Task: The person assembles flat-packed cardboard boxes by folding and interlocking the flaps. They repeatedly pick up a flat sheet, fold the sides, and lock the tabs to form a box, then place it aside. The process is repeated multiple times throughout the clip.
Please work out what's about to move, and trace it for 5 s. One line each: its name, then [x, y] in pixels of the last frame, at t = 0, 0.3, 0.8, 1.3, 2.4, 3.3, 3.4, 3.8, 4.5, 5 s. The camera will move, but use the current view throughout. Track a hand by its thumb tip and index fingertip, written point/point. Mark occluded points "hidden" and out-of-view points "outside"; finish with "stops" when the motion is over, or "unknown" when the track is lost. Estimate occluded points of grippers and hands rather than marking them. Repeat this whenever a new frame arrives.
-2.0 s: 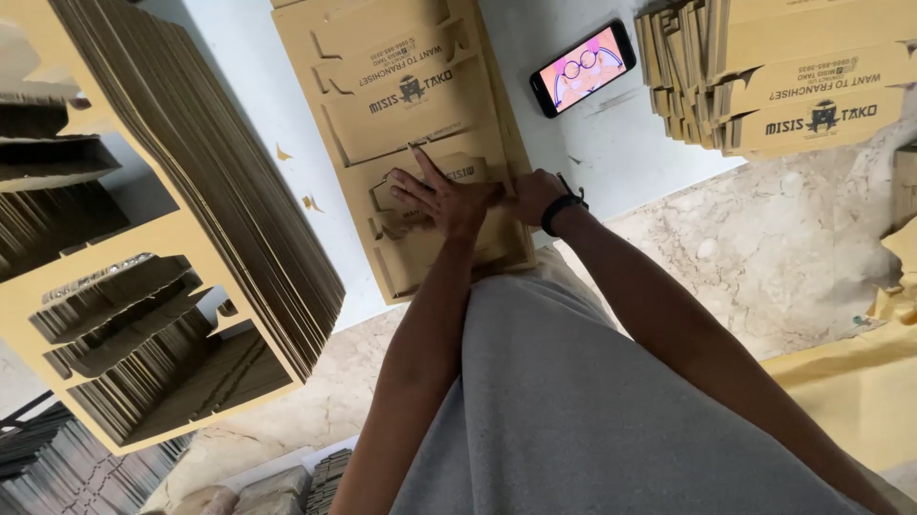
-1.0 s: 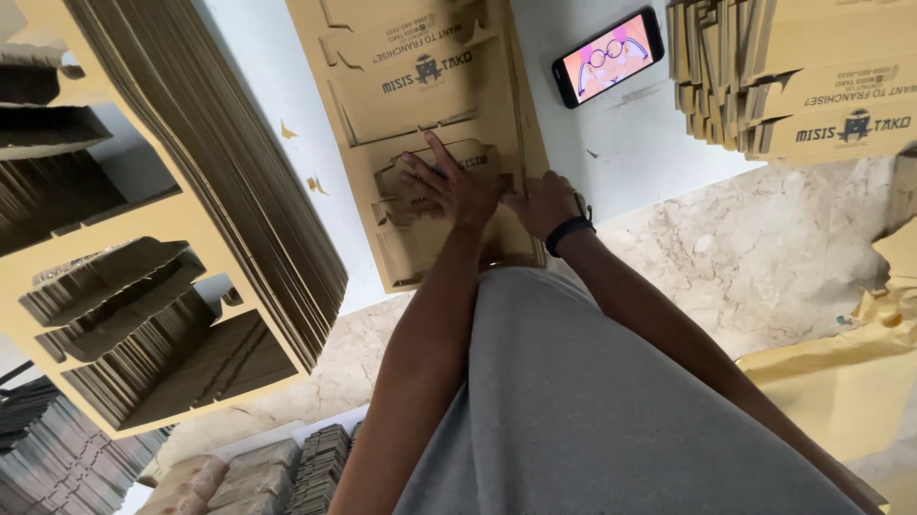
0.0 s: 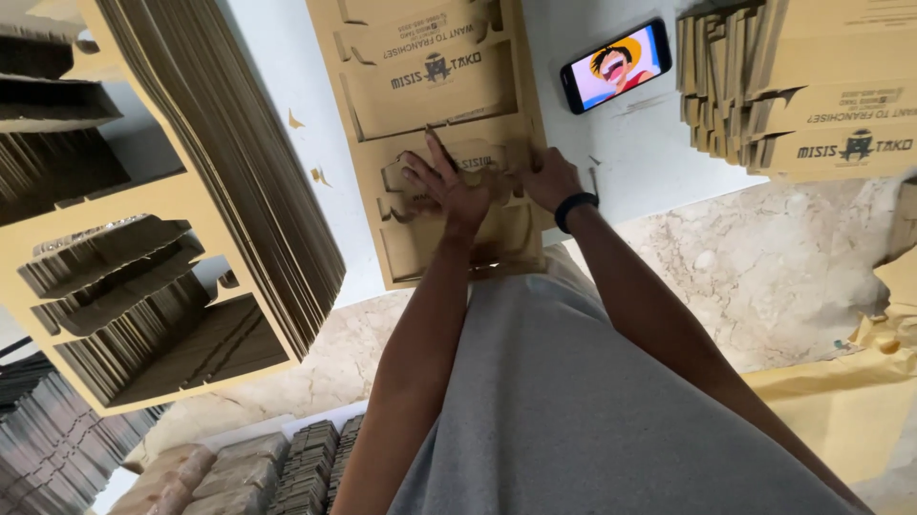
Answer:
brown cardboard offcut frame: [441, 132] [436, 134] [436, 134] [433, 125] [438, 81] [392, 276] [345, 306] outside [84, 217] [139, 187]
left hand: [488, 169]/[427, 135] [496, 161]/[428, 133] [498, 173]/[426, 137] [400, 163]/[366, 137] [363, 183]/[339, 98] unknown
right hand: [520, 169]/[532, 165] [505, 172]/[515, 171] [516, 158]/[509, 169] [504, 132]/[482, 158] [603, 103]/[589, 126] [631, 64]/[710, 112] [567, 125]/[641, 144] [150, 415]/[37, 399] [176, 233]/[167, 169] [211, 205]/[218, 147]

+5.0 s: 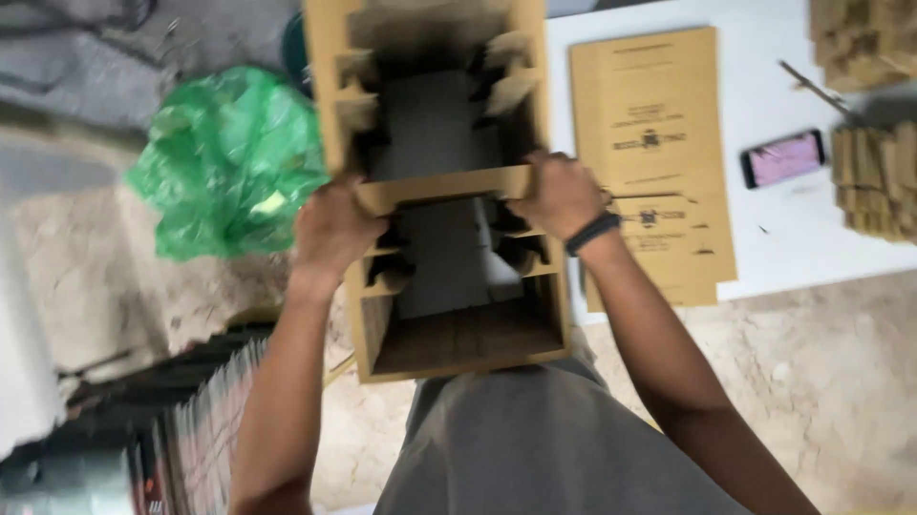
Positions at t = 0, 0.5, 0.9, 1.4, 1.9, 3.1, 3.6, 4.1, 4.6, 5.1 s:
brown cardboard offcut frame: [444, 186] [421, 194] stops
bundle of die-cut box blanks: [652, 250] [652, 250] [652, 250] [639, 256] [647, 254] outside outside outside outside outside
left hand: [382, 220]/[362, 184] [408, 238]/[307, 145] [667, 306]/[669, 295] [626, 288]/[580, 270] [630, 273]/[587, 274] outside outside [628, 300]/[612, 291] [615, 295]/[586, 280] [613, 289]/[590, 283]
right hand: [513, 204]/[528, 162] [636, 219]/[653, 187] [820, 214]/[816, 187] [810, 173]/[797, 137] [810, 236]/[794, 210] outside outside outside [860, 285]/[848, 303] [803, 304]/[794, 306]

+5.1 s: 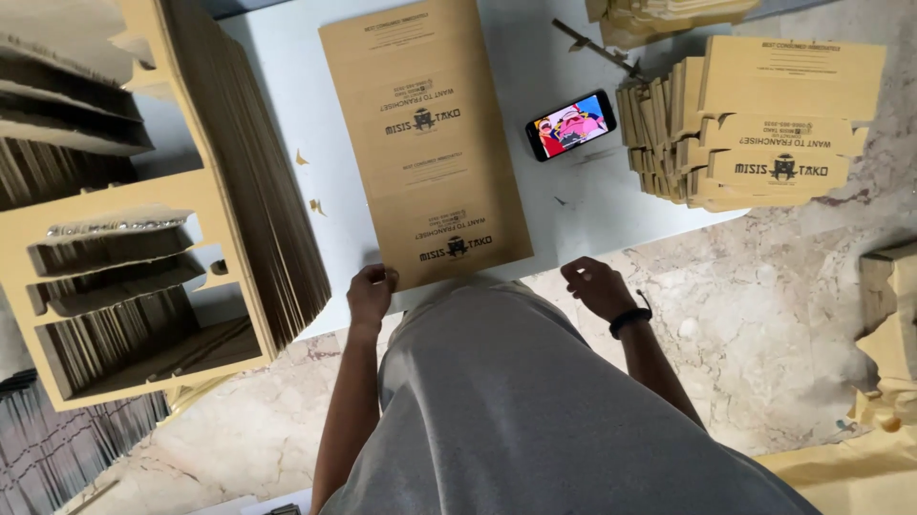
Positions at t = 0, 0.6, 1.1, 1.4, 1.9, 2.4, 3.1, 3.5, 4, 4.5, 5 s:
long printed cardboard sheets: [428, 145] [429, 147] [429, 145] [427, 142] [431, 139] [415, 96] [425, 121] [424, 111] [431, 147] stops
left hand: [398, 273]/[386, 268] [396, 264]/[400, 277] [387, 258]/[383, 253] [375, 234]/[374, 230] [381, 201]/[346, 174] [367, 140]/[365, 159] [374, 181]/[367, 201] [367, 175]/[359, 195] [348, 190]/[352, 186] [365, 210]/[354, 207] [417, 278]/[375, 231]
right hand: [562, 272]/[564, 275] [553, 294]/[555, 294] [557, 279]/[557, 279] [536, 222]/[552, 187] [505, 140]/[506, 143] [483, 111]/[499, 126] [492, 158]/[512, 158] [490, 148]/[512, 147] [542, 143]/[525, 140] [530, 173]/[535, 159] [519, 265]/[516, 217]

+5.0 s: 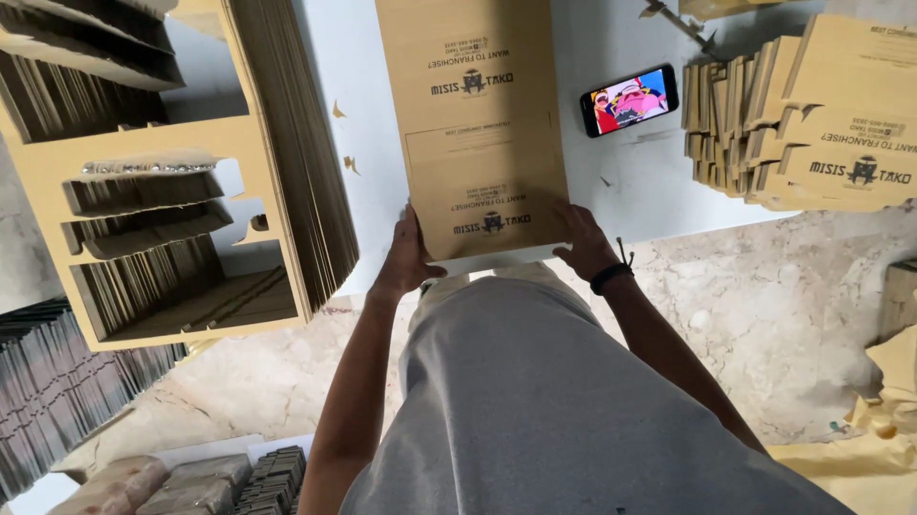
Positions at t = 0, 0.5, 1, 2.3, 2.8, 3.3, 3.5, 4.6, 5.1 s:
left hand: [451, 258]/[411, 205] [427, 205]/[430, 212] [431, 199]/[427, 218] [426, 201]/[418, 218] [427, 198]/[414, 218] [424, 199]/[416, 218] [427, 197]/[418, 216] [442, 212]/[436, 230] [433, 208]/[423, 212]
right hand: [553, 253]/[557, 203] [570, 250]/[558, 208] [434, 179]/[449, 201] [424, 193]/[451, 206] [425, 188]/[455, 198] [441, 179]/[450, 199] [447, 193]/[451, 203] [453, 218]/[465, 221] [446, 213]/[461, 223]

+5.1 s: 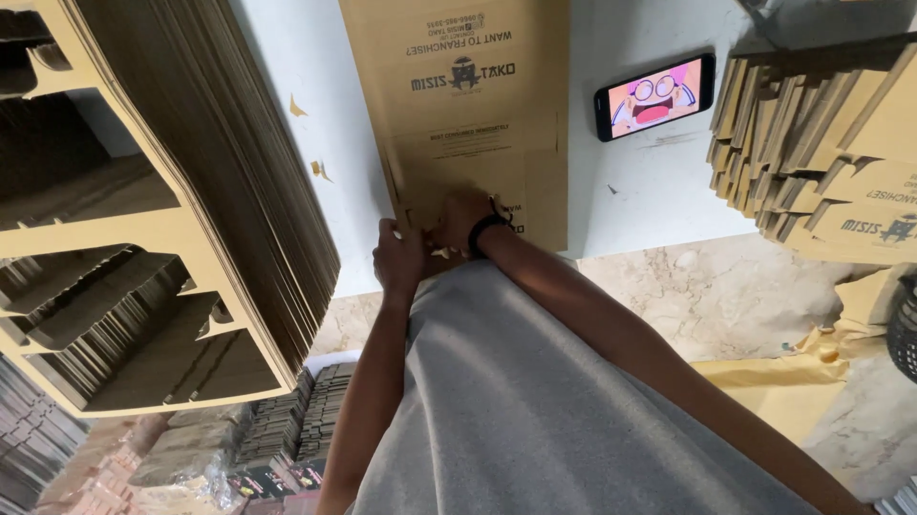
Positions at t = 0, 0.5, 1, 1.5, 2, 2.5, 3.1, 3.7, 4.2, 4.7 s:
left hand: [416, 233]/[405, 232] [428, 216]/[416, 226] [440, 232]/[425, 234] [421, 226]/[413, 238] [439, 249]/[408, 244] [501, 214]/[553, 165] [530, 214]/[538, 149] [535, 232]/[535, 149] [558, 178]/[489, 103] [547, 197]/[510, 116]
right hand: [431, 241]/[448, 253] [445, 237]/[454, 236] [440, 224]/[451, 224] [441, 230]/[452, 234] [569, 228]/[575, 230] [569, 228]/[560, 225] [533, 222]/[546, 239] [544, 229]/[545, 227] [540, 192]/[558, 212] [551, 190]/[574, 214]

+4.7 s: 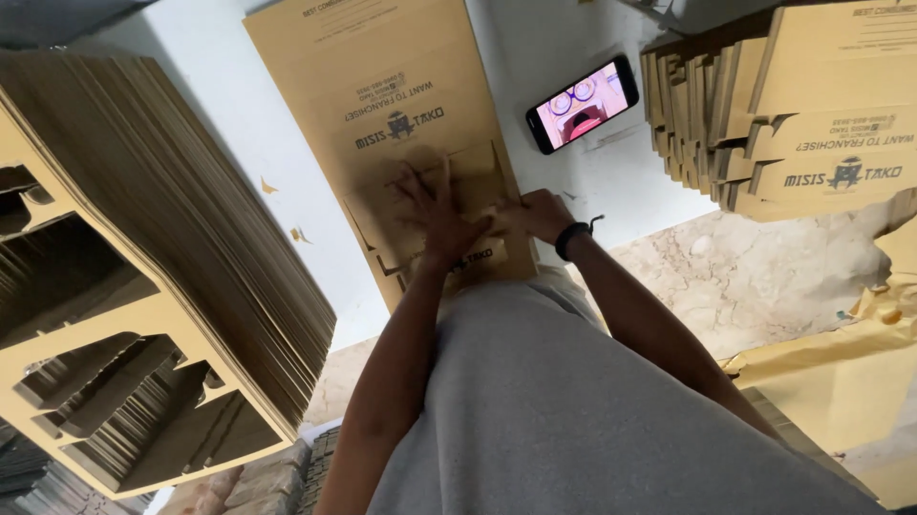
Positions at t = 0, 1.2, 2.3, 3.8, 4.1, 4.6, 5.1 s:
left hand: [494, 214]/[439, 150] [489, 222]/[448, 154] [480, 190]/[445, 154] [380, 260]/[376, 259] [378, 244]/[382, 265] [370, 252]/[368, 268] [379, 251]/[371, 265]
right hand: [497, 207]/[524, 223] [497, 210]/[517, 231] [502, 190]/[497, 211] [509, 213]/[520, 193] [412, 239]/[419, 248] [384, 242]/[395, 259] [396, 255]/[403, 267]

